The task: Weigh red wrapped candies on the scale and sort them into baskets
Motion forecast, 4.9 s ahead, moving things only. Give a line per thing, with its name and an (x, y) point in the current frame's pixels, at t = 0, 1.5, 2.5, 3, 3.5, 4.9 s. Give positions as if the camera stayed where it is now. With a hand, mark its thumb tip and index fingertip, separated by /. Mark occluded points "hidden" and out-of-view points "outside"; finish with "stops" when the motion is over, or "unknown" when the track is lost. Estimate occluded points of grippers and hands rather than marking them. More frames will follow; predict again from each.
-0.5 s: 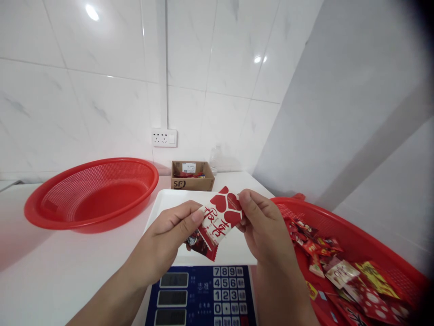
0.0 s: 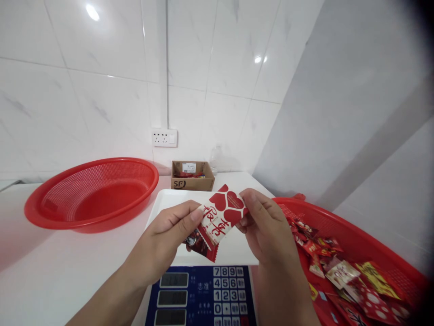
white candy packet with red hearts: (218, 216) (219, 227) (222, 227) (217, 230) (219, 232) (233, 229)
red and black wrapped candy: (199, 244) (200, 256) (198, 257) (190, 260) (193, 265) (197, 246)
left hand: (202, 211)/(207, 231) (207, 222)/(212, 240) (206, 220)/(212, 239) (197, 218)/(204, 239) (197, 224)/(203, 248) (212, 225)/(216, 239)
right hand: (245, 191)/(238, 210) (239, 204)/(233, 231) (245, 205)/(244, 240) (236, 217)/(240, 248) (242, 213)/(240, 242) (232, 234)/(238, 248)

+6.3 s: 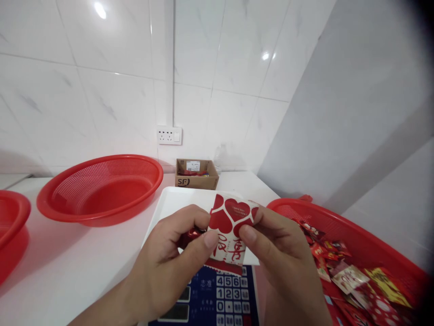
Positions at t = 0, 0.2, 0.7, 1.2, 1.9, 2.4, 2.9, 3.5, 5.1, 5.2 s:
white candy packet with red hearts: (229, 233) (229, 232) (234, 225) (233, 224) (227, 221) hidden hidden (209, 211) (206, 204) (206, 204)
red and black wrapped candy: (191, 237) (191, 238) (175, 194) (172, 192) (204, 210) (214, 216) (213, 213) (226, 224) (234, 224) (234, 224)
left hand: (219, 228)/(222, 240) (218, 229)/(218, 243) (176, 194)/(177, 183) (175, 195)/(170, 177) (208, 217)/(203, 192) (211, 221)/(206, 200) (204, 210)/(203, 195) (204, 213)/(207, 198) (211, 287)/(216, 265) (212, 286)/(217, 264)
right hand: (236, 226)/(237, 240) (238, 221)/(239, 240) (244, 209)/(244, 229) (244, 207)/(245, 229) (227, 202)/(216, 209) (219, 219)/(215, 209) (217, 236)/(214, 207) (231, 232)/(229, 215) unknown

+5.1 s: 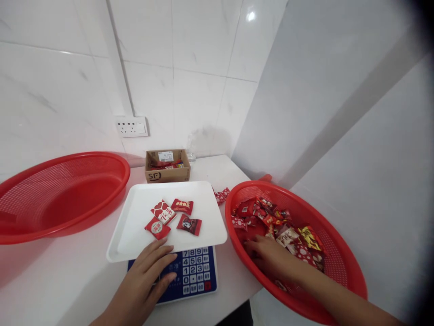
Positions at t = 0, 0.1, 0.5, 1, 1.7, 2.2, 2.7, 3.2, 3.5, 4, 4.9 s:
dark maroon wrapped candy: hidden hidden (204, 259) (187, 274) (181, 276) (181, 237) (177, 229) (177, 226) hidden hidden (179, 229)
left hand: (171, 275)/(177, 256) (172, 274)/(177, 256) (187, 277)/(190, 246) (182, 280)/(189, 257) (183, 266)/(182, 278) (176, 255)/(182, 236) (175, 245)/(183, 233) (183, 237)/(182, 208) (197, 231)/(194, 202) (190, 235)/(192, 205) (150, 273)/(156, 247)

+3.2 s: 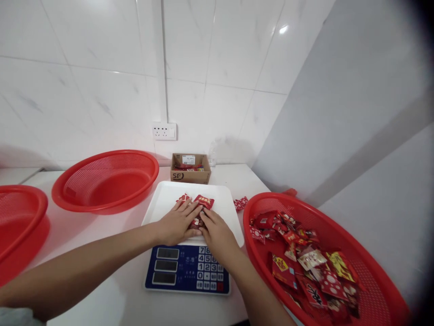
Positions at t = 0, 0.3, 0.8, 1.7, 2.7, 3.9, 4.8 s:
red polka-dot candy: hidden hidden hidden hidden (205, 274) (217, 268) (180, 228)
left hand: (202, 233)/(202, 207) (217, 230)/(215, 203) (211, 231)/(213, 205) (175, 256)/(181, 234) (207, 260)/(201, 282) (216, 274)/(212, 294) (177, 227)/(179, 217)
right hand: (204, 227)/(198, 213) (228, 239)/(221, 223) (275, 255)/(263, 235) unknown

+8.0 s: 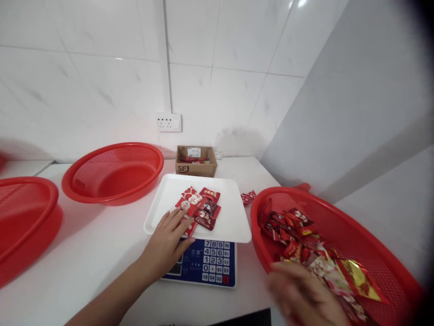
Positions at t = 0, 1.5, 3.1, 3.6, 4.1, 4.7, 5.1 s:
dark maroon wrapped candy: (205, 218) (205, 218) (167, 167) (140, 183) (142, 189) stops
red polka-dot candy: (189, 226) hidden hidden hidden (133, 193) stops
red polka-dot candy: hidden hidden hidden hidden (247, 298) (206, 258) (203, 247)
left hand: (190, 236)/(194, 220) (159, 180)/(156, 169) (176, 172)/(178, 164) (142, 179)/(140, 174) (231, 318)/(228, 285) (198, 252)/(199, 271) (200, 254)/(197, 267)
right hand: (283, 283)/(271, 265) (251, 271)/(241, 274) unknown

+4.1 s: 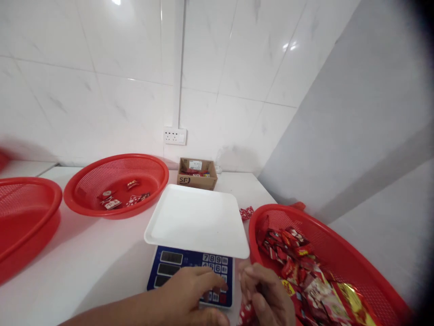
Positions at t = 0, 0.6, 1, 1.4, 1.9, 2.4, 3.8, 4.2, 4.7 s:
red polka-dot candy: (247, 313) (207, 271) (204, 259) (207, 273) (220, 275) (185, 230) (169, 222) stops
left hand: outside/(228, 300) (200, 263)/(200, 284) (201, 265)/(198, 279) (200, 280)/(195, 295) (210, 283)/(208, 301) (183, 234)/(177, 243) (189, 324)/outside outside outside
right hand: (257, 298)/(247, 276) (211, 250)/(211, 258) (207, 249)/(209, 244) (212, 251)/(217, 268) (236, 256)/(235, 272) outside (281, 270)/(272, 257) (259, 229)/(257, 229) (272, 211)/(267, 210)

